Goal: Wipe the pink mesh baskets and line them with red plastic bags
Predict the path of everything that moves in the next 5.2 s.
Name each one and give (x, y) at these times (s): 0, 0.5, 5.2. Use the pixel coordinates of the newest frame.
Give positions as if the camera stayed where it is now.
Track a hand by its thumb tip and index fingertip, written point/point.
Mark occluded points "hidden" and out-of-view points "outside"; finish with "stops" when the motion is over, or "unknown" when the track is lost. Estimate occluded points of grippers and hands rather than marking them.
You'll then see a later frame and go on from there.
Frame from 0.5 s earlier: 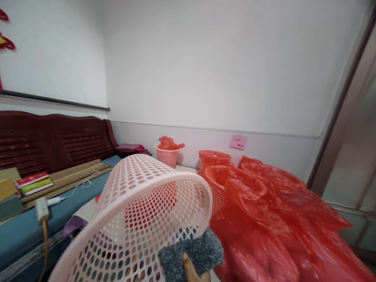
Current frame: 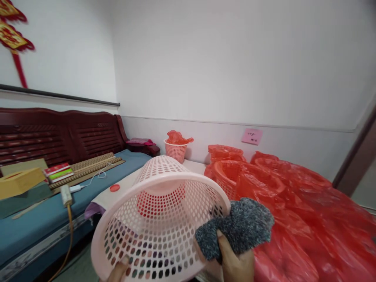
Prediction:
pink mesh basket: hidden (175, 216) (211, 241)
gray cleaning cloth: (235, 229) (236, 240) (196, 240)
right hand: (218, 229)/(220, 226) (220, 237)/(223, 233) (197, 241)/(192, 241)

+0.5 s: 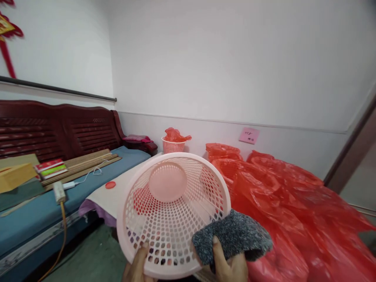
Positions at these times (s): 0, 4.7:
pink mesh basket: (172, 213) (207, 238)
gray cleaning cloth: (232, 237) (192, 237)
left hand: (149, 244)/(142, 234) (165, 228)/(164, 223)
right hand: (216, 234)/(220, 230) (193, 238)/(188, 238)

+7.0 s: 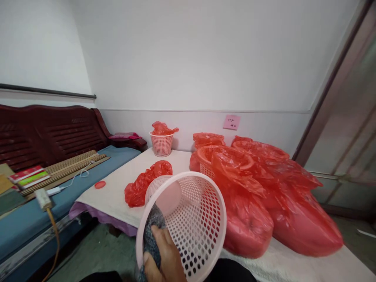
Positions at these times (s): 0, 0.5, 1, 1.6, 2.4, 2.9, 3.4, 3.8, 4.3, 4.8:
pink mesh basket: hidden hidden (188, 236) (187, 237) (195, 235) (194, 237) (193, 239) (190, 238) (195, 227) (185, 237)
gray cleaning cloth: (153, 239) (173, 228) (162, 238) (171, 249) (162, 252) (163, 233) (164, 245) (182, 254) (167, 241) (160, 240)
right hand: (151, 261)/(148, 226) (177, 241)/(171, 237) (171, 266)/(161, 254) outside/(170, 273) (148, 275)/(159, 237) (170, 248)/(164, 241) (168, 272)/(156, 260) (186, 279)/(186, 281) (164, 272)/(162, 252) (168, 266)/(160, 254)

